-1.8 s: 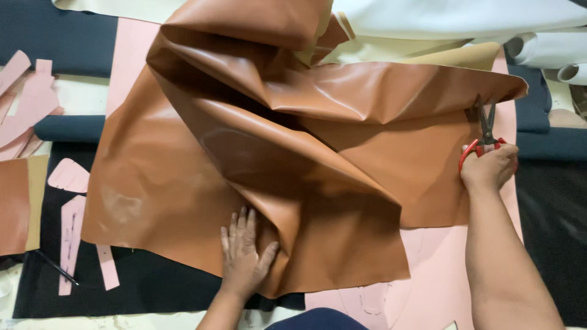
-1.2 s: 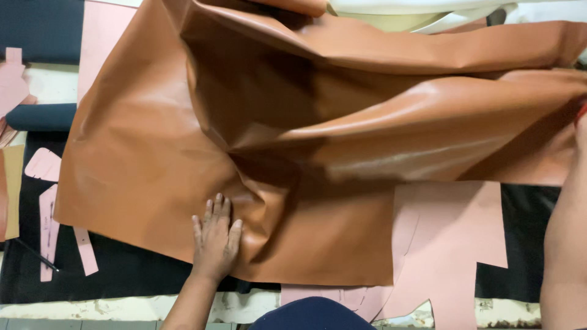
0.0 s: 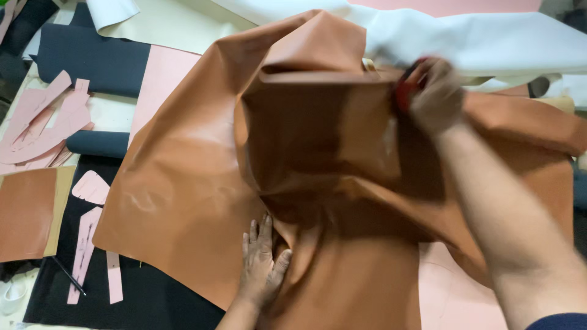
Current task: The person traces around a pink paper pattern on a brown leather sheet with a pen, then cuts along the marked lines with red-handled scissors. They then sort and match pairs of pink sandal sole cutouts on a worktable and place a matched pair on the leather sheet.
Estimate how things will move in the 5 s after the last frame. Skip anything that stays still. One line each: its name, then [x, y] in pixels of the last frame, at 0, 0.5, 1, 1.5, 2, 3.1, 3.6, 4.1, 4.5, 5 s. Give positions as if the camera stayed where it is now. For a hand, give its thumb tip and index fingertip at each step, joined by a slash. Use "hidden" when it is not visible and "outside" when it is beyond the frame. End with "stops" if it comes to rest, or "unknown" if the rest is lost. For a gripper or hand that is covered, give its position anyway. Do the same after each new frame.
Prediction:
brown leather sheet: [303, 183] [309, 171] [291, 165] [281, 167] [294, 165] [321, 173] [331, 180] [315, 151] [309, 150] [280, 156]
red-handled scissors: [404, 81] [450, 28] [440, 286] [423, 295] [399, 227] [377, 268] [365, 255] stops
left hand: [291, 252]/[264, 217] [288, 223]/[261, 200] [333, 268]/[334, 237] [324, 283]/[322, 246] [327, 270]/[324, 235] [255, 120]/[254, 113] [296, 42]/[290, 27] unknown
right hand: [414, 58]/[422, 52] [454, 18]/[489, 3] [419, 290]/[448, 291] [415, 311]/[432, 301] [394, 235]/[407, 216] [392, 279]/[385, 267] [481, 64]/[510, 16] [500, 50]/[512, 15] [350, 173]/[353, 147] [493, 226]/[559, 232]

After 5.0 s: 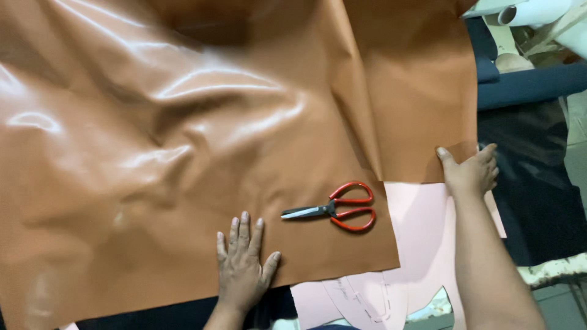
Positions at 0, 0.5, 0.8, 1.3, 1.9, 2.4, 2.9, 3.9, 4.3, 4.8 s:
brown leather sheet: [229, 138] [221, 137] [229, 132] [276, 104] [245, 81] [245, 81] [245, 81] hidden hidden hidden
left hand: [277, 255]/[259, 222] [286, 284]/[280, 234] [280, 275]/[279, 248] [297, 264]/[301, 255] [311, 258]/[303, 235] [267, 275]/[256, 258] outside outside outside outside
right hand: [439, 146]/[491, 134] [433, 147]/[460, 141] [495, 108]/[511, 109] [349, 202]/[354, 173] [328, 187]/[336, 159] [309, 171]/[319, 145] outside outside outside outside

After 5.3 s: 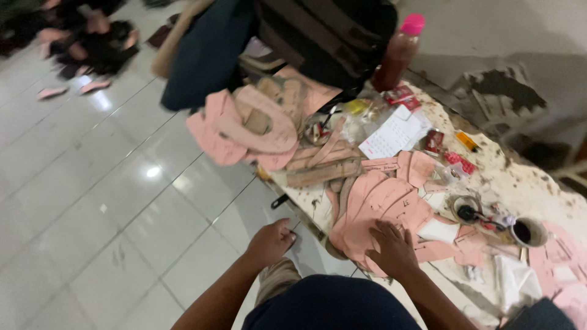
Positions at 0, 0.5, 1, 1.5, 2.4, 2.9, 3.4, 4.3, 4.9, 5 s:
plain pink sole pair cutout: hidden hidden hidden hidden hidden hidden hidden [405, 280] [390, 265] [365, 260]
pink sole pair cutout marked Kona 40: [376, 215] [376, 215] [376, 215] [415, 220] [430, 253] [409, 252] [405, 249] [335, 188] [339, 171] [339, 171]
pink sole pair cutout with bold Kona lettering: hidden hidden hidden hidden hidden hidden hidden [403, 248] [391, 233] [376, 224]
worn beige sole pair cutout: hidden [345, 206] [345, 206] [379, 209] [393, 213] [360, 186] [379, 182] stops
left hand: [295, 237]/[289, 218] [293, 211]/[298, 202] [320, 242]/[324, 238] [351, 227]/[359, 230] [352, 244]/[358, 248] [314, 199]/[321, 188] [323, 227]/[329, 219] [309, 197]/[309, 189] [320, 213]/[324, 201] [324, 222]/[330, 217]
right hand: [365, 252]/[368, 225] [359, 271]/[387, 261] [332, 259]/[354, 238] [376, 288]/[385, 277] [419, 294]/[427, 289] [406, 304]/[416, 315] [400, 305]/[403, 307] [394, 307]/[389, 308] [383, 293]/[381, 286] [371, 286]/[369, 279]

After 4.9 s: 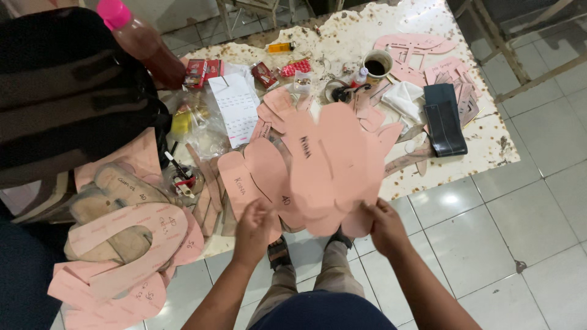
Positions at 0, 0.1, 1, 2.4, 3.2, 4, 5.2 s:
plain pink sole pair cutout: [358, 197] [343, 215] [346, 181] [353, 167] [353, 167] [381, 165] [346, 179]
pink sole pair cutout marked Kona 40: [255, 186] [255, 186] [255, 186] [255, 186] [257, 190] [258, 187] [229, 180]
pink sole pair cutout with bold Kona lettering: [323, 160] [309, 170] [262, 190] [272, 198] [304, 169] stops
left hand: [272, 212]/[262, 199] [282, 213]/[281, 202] [249, 221]/[254, 218] [260, 231]/[255, 225] [253, 222]/[250, 220] [253, 221]/[246, 211] [218, 221]/[215, 207]
right hand: [365, 197]/[358, 193] [355, 203]/[348, 199] [370, 187]/[363, 187] [319, 212]/[316, 210] [375, 187]/[397, 183] [400, 191]/[401, 189] [385, 196]/[396, 190]

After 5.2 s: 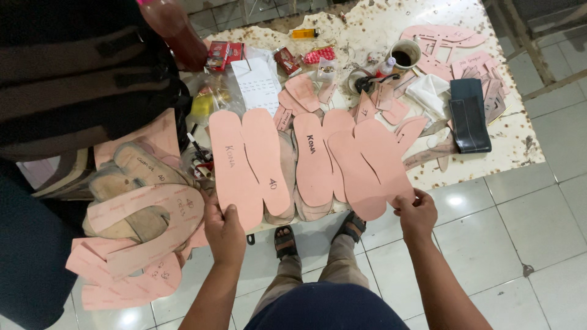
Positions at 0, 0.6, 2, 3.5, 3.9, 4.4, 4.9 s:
plain pink sole pair cutout: [370, 170] [333, 172] [554, 170] outside outside outside outside
pink sole pair cutout marked Kona 40: [248, 165] [277, 174] [280, 160] hidden hidden hidden hidden
left hand: [233, 206]/[229, 192] [275, 203]/[271, 191] [387, 171]/[393, 163] outside outside outside outside
right hand: [399, 191]/[410, 186] [358, 219]/[357, 217] [503, 195]/[501, 191] outside outside outside outside

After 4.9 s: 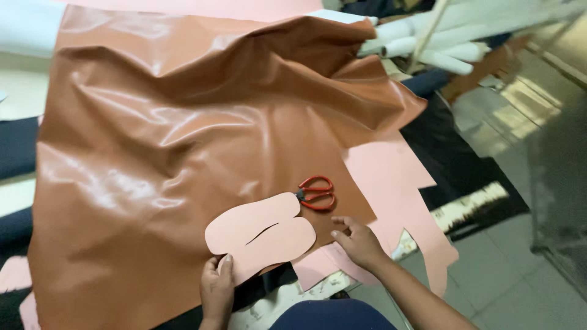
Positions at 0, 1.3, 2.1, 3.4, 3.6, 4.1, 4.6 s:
red-handled scissors: [307, 194] [399, 175] stops
plain pink sole pair cutout: [260, 237] [273, 232] [321, 196] [313, 214] stops
left hand: [228, 256]/[228, 254] [242, 255]/[240, 251] [281, 246]/[267, 225] [285, 260]/[273, 238] stops
right hand: [335, 234]/[336, 221] [385, 179]/[394, 173] [349, 196]/[349, 189] [367, 216]/[363, 208] stops

